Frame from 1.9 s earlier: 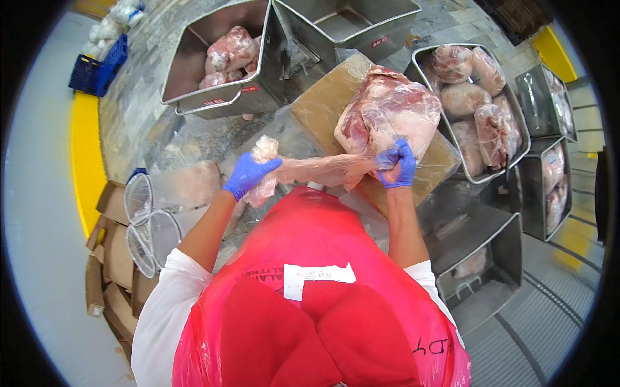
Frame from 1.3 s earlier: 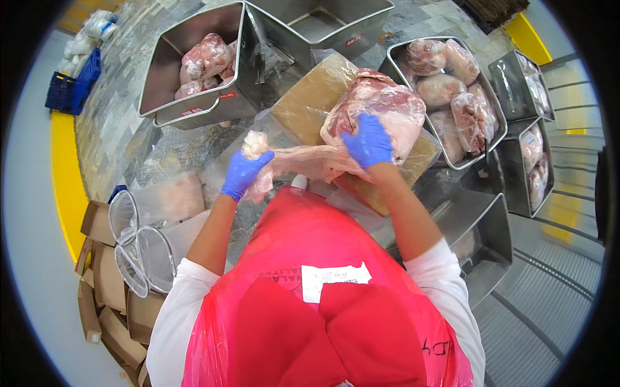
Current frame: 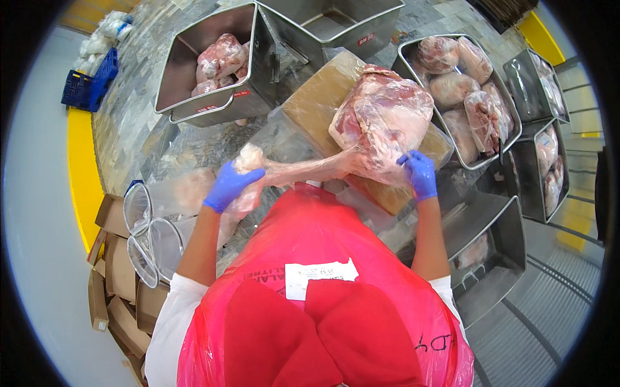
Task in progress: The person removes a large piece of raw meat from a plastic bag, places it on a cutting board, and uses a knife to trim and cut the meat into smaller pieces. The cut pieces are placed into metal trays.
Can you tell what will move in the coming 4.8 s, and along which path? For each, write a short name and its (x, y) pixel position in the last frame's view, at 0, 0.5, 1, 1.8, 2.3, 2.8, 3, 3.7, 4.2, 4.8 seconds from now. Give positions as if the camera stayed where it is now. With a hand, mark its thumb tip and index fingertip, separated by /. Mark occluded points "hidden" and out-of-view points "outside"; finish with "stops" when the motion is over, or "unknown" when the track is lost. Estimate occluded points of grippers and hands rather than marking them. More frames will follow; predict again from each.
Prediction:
large raw pork leg, red and pink: (383, 121) (383, 121) (383, 121) (383, 121) (375, 119) (384, 140) (383, 142) (384, 144) (382, 142) (353, 151)
crumpled pink-stained plastic wrap: (281, 171) (283, 202) (318, 180) (343, 197) (308, 168) (310, 151) (311, 149) (317, 148) (318, 148) (305, 146)
left hand: (260, 174)/(256, 166) (283, 210)/(288, 202) (320, 171)/(320, 162) (373, 171)/(371, 175) (335, 150)/(329, 149) (334, 128)/(327, 125) (334, 124)/(328, 120) (341, 125)/(341, 125) (334, 127)/(334, 129) (303, 128)/(305, 128)
right hand: (406, 164)/(401, 164) (342, 151)/(334, 154) (357, 171)/(353, 174) (360, 188)/(362, 186) (354, 124)/(355, 117) (372, 119)/(376, 117) (374, 122)/(376, 118) (374, 123)/(380, 125) (397, 157)/(402, 145) (493, 154)/(501, 157)

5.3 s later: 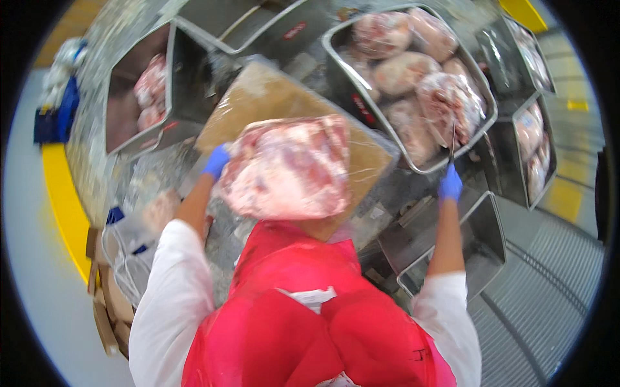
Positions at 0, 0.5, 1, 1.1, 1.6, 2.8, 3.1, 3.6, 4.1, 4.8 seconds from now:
large raw pork leg, red and pink: (287, 169) (305, 162) (289, 168) (287, 168) (296, 153) (263, 155) stops
crumpled pink-stained plastic wrap: (223, 174) (251, 178) (234, 180) (232, 180) (236, 183) (237, 181) (243, 195) (239, 207) (241, 211) (256, 209)
black-handled knife: (451, 155) (238, 215) (199, 185) (200, 181) (264, 195) (204, 204) (197, 200) (181, 202) (201, 186) (285, 187)
left hand: (233, 152)/(234, 151) (255, 147)/(251, 144) (254, 151)/(249, 148) (254, 151)/(250, 148) (258, 154)/(257, 153) (241, 159)/(243, 132) (249, 167)/(248, 158) (245, 176)/(247, 170) (247, 178)/(250, 173) (255, 176)/(260, 173)
right hand: (448, 164)/(444, 167) (302, 245)/(300, 218) (236, 191)/(252, 178) (237, 190)/(252, 177) (318, 234)/(305, 205) (256, 219)/(253, 196) (244, 216)/(247, 194) (219, 221)/(229, 201) (234, 195)/(247, 180) (331, 211)/(319, 189)

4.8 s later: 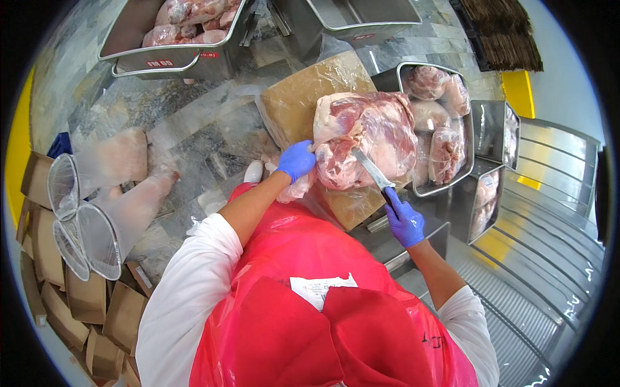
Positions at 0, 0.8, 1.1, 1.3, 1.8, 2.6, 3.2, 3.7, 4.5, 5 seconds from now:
crumpled pink-stained plastic wrap: (296, 184) (293, 185) (296, 188) (300, 191) (292, 184) (270, 176) (286, 184) (313, 162) (59, 278) hidden
black-handled knife: (379, 180) (374, 181) (380, 172) (379, 165) (383, 176) (332, 152) (376, 187) (368, 185) (367, 167) (385, 179)
left hand: (313, 152)/(312, 151) (307, 151)/(304, 145) (320, 158)/(315, 156) (326, 164)/(322, 162) (317, 159)/(314, 157) (294, 155)/(286, 128) (314, 156)/(308, 152) (356, 127)/(349, 120) unknown
right hand: (387, 208)/(388, 189) (400, 230)/(399, 207) (402, 220)/(399, 202) (390, 204)/(390, 198) (385, 218)/(384, 196) (349, 198)/(357, 180) (374, 217)/(390, 207) (369, 210)/(382, 200) (365, 184)/(376, 177) (379, 191)/(394, 192)

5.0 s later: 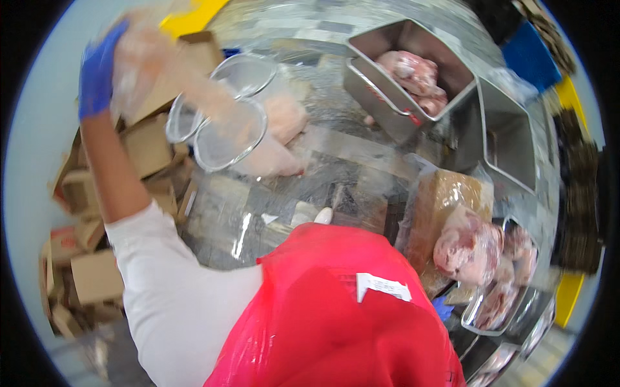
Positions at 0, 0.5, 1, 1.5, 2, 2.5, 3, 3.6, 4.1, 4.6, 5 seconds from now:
large raw pork leg, red and pink: (469, 246) (469, 246) (458, 248) (442, 248) (442, 226) (431, 117) stops
black-handled knife: (453, 296) (462, 308) stops
left hand: (117, 45)/(122, 25) (284, 111)/(275, 103) (451, 243)/(463, 208) (444, 205)/(437, 217) (456, 190)/(458, 202) (405, 85)/(420, 114) (453, 164)/(446, 175) (437, 248)/(439, 238) (440, 301)/(443, 294) (425, 351)/(428, 345) (426, 357)/(430, 350)
right hand: (447, 292)/(455, 301) (467, 288)/(470, 295) (480, 275)/(478, 269) (477, 276)/(475, 264) (489, 255)/(487, 243) (547, 234)/(535, 210) (333, 342)/(323, 341) (313, 314)/(310, 308) (294, 317)/(291, 314) (320, 361)/(317, 357) (354, 380)/(351, 375)

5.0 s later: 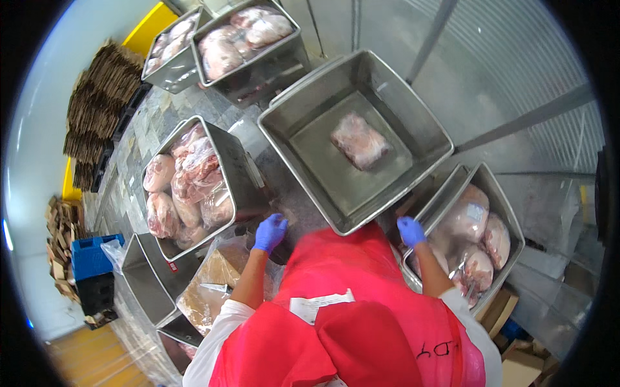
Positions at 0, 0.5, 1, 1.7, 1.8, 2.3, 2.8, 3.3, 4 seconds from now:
large pale raw pork leg: (359, 141) (359, 141) (359, 146) (357, 147) (359, 148) (347, 178) (273, 291) (225, 345) (207, 341)
clear plastic bag: (359, 141) (359, 141) (359, 147) (356, 151) (359, 152) (353, 179) (286, 275) (233, 330) (214, 328)
left hand: (286, 221)/(280, 216) (322, 153)/(316, 150) (334, 140)/(330, 139) (325, 139)/(329, 145) (323, 139)/(325, 146) (310, 191)/(313, 193) (262, 299)/(276, 294) (225, 342)/(230, 337) (211, 338)/(207, 339)
right hand: (398, 221)/(398, 222) (389, 171)/(389, 175) (388, 152)/(396, 161) (389, 153)/(383, 156) (392, 157)/(386, 160) (406, 151)/(400, 150) (300, 235)/(296, 229) (225, 309)/(227, 300) (246, 290)/(240, 278)

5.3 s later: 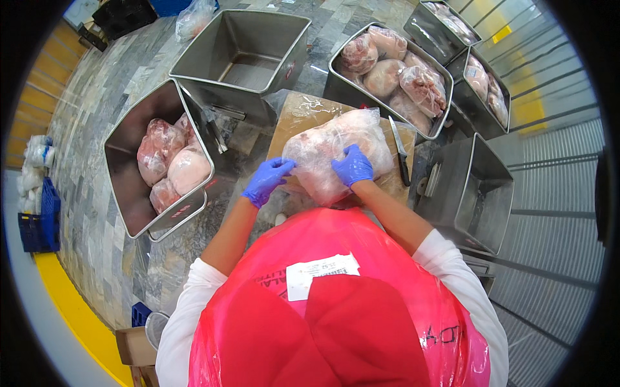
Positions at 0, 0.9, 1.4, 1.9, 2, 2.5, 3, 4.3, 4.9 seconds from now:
large pale raw pork leg: (338, 155) (351, 149) (356, 164) (356, 164) (356, 164) (335, 157) stops
clear plastic bag: (329, 155) (304, 157) (315, 150) (363, 166) (368, 137) (302, 108) (308, 164) (328, 171) (318, 169)
left hand: (294, 163)/(296, 165) (256, 152)/(260, 154) (256, 145)/(266, 146) (364, 136)/(374, 137) (377, 81)/(391, 79) (195, 69)/(202, 54) (222, 199)/(214, 196) (240, 139)/(245, 141) (257, 134)/(255, 134)
right hand: (336, 160)/(346, 152) (351, 148)/(351, 128) (383, 152)/(387, 149) (417, 184)/(416, 183) (420, 161)/(422, 156) (338, 184)/(338, 162) (343, 147)/(341, 142) (415, 189)/(408, 193) (403, 178)/(405, 178)

